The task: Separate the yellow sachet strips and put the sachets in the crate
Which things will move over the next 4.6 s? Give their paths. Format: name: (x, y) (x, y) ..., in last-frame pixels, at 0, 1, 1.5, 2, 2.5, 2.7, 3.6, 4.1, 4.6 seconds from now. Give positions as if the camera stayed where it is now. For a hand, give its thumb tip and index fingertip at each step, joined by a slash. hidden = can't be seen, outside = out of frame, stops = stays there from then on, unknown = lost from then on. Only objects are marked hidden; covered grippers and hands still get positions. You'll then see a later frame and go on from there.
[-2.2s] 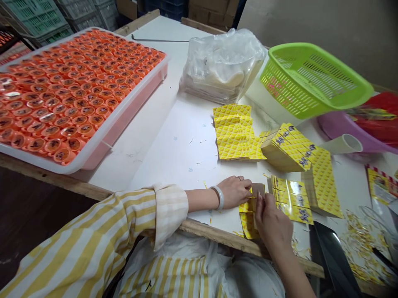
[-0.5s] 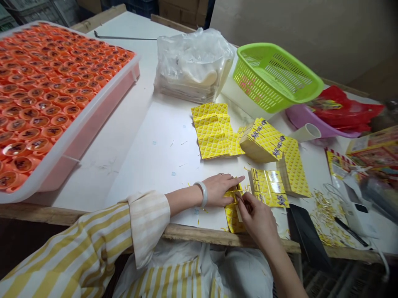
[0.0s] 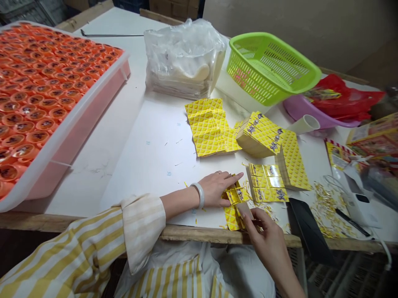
yellow folded sachet strip with purple print: (238, 207) (238, 208) (236, 203) (237, 207) (234, 204) (234, 203) (232, 190) (235, 185) (232, 190)
left hand: (232, 202)/(243, 173) (232, 206)/(246, 176) (239, 208)/(232, 192) (233, 207)/(235, 194) (236, 205)/(233, 200) (234, 207)/(233, 202) (230, 187)/(231, 186) (231, 188)/(230, 185) (212, 148)/(208, 134)
right hand: (243, 213)/(246, 221) (252, 217)/(249, 200) (246, 212)/(238, 207) (245, 208)/(237, 206) (245, 209)/(236, 207) (244, 210)/(236, 209) (237, 217)/(242, 184) (234, 201)/(238, 176) (231, 210)/(248, 183)

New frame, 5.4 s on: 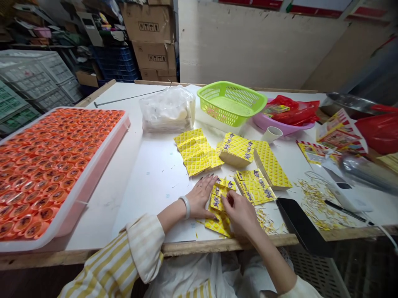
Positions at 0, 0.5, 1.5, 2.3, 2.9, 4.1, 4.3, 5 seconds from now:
yellow folded sachet strip with purple print: (221, 205) (227, 200) (231, 197) (244, 188) (228, 191) (221, 206) (223, 208) (222, 211)
left hand: (216, 220)/(218, 178) (222, 203)/(222, 184) (221, 201)/(229, 194) (220, 199)/(234, 201) (217, 200)/(220, 175) (218, 209)/(218, 208) (218, 210)/(220, 210) (216, 214)/(222, 209)
right hand: (223, 195)/(230, 204) (239, 199)/(241, 205) (238, 194)/(240, 203) (247, 204)/(241, 204) (234, 199)/(232, 203) (226, 217)/(227, 215) (234, 215)/(231, 203) (233, 217)/(226, 214)

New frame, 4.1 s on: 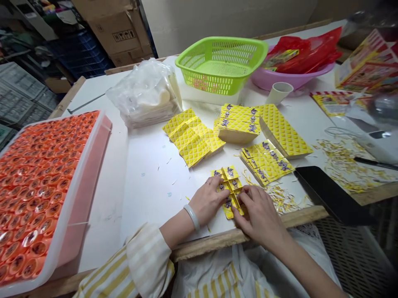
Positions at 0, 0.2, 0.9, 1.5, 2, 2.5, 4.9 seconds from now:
left hand: (228, 197)/(228, 195) (228, 197)/(230, 196) (227, 202)/(232, 195) (231, 204)/(234, 195) stops
right hand: (238, 204)/(239, 202) (247, 200)/(241, 188) (246, 202)/(238, 201) (244, 200)/(238, 201) (251, 218)/(237, 201) (248, 207)/(240, 200) unknown

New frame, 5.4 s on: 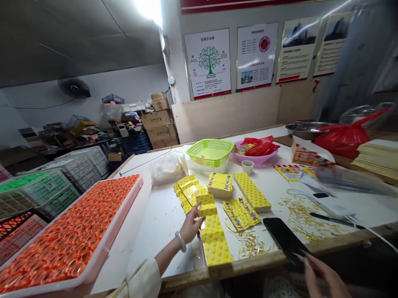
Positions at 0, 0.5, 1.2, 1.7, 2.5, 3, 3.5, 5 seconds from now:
long yellow patterned strip: (213, 232) (215, 237) (215, 233) (216, 245) (215, 244) (217, 231) (214, 220) (219, 225)
left hand: (203, 215)/(198, 199) (208, 221)/(209, 207) (210, 221)/(211, 209) (216, 228)/(217, 214) (213, 227)/(213, 213) (216, 229)/(219, 228) (211, 220)/(213, 215) (217, 229)/(209, 211)
right hand: (294, 263)/(294, 246) (215, 214)/(219, 207) (220, 215)/(216, 212) (221, 216)/(212, 214) (216, 217)/(212, 215) (224, 211)/(228, 208) (213, 221)/(215, 217) (223, 212)/(216, 209)

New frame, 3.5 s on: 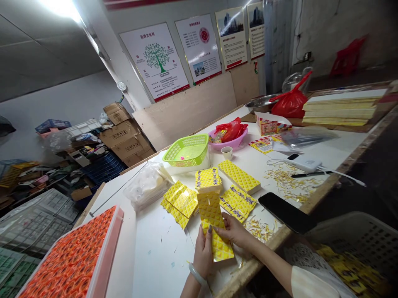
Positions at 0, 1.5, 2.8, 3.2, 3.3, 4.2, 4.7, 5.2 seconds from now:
long yellow patterned strip: (215, 225) (222, 230) (211, 226) stops
yellow slotted sheet with purple print: (238, 203) (238, 203) (224, 200) (235, 221) (235, 219) (247, 237) (248, 232) (237, 235)
left hand: (211, 228)/(212, 220) (220, 236)/(207, 216) (209, 215)/(195, 201) (219, 213)/(221, 208) (222, 217)/(222, 208) (233, 242)/(223, 208) (242, 242)/(220, 213) (240, 243)/(242, 247)
right hand: (214, 229)/(214, 221) (221, 215)/(212, 212) (244, 208)/(244, 210) (249, 209)/(239, 191) (254, 214)/(240, 194) (256, 226)/(239, 209) (247, 232)/(234, 219) (240, 245)/(237, 230)

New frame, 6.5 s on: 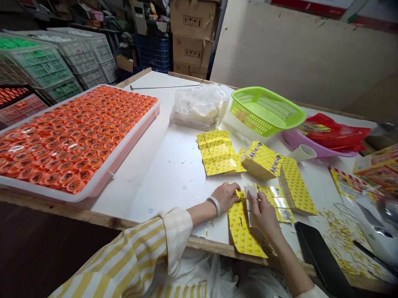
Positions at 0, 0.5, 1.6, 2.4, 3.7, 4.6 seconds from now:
long yellow patterned strip: (243, 227) (242, 226) (242, 229) (238, 217) (238, 218) (242, 222)
yellow slotted sheet with purple print: (252, 204) (244, 201) (242, 199) (241, 199) (248, 214) (244, 214)
left hand: (239, 199)/(239, 192) (231, 197)/(239, 183) (244, 225)/(238, 209) (238, 208)/(240, 212) (240, 218)/(243, 218) (233, 218)/(238, 216)
right hand: (251, 196)/(256, 203) (243, 196)/(245, 200) (241, 196)/(243, 198) (241, 198)/(244, 200) (245, 227)/(246, 238) (247, 216)/(250, 217)

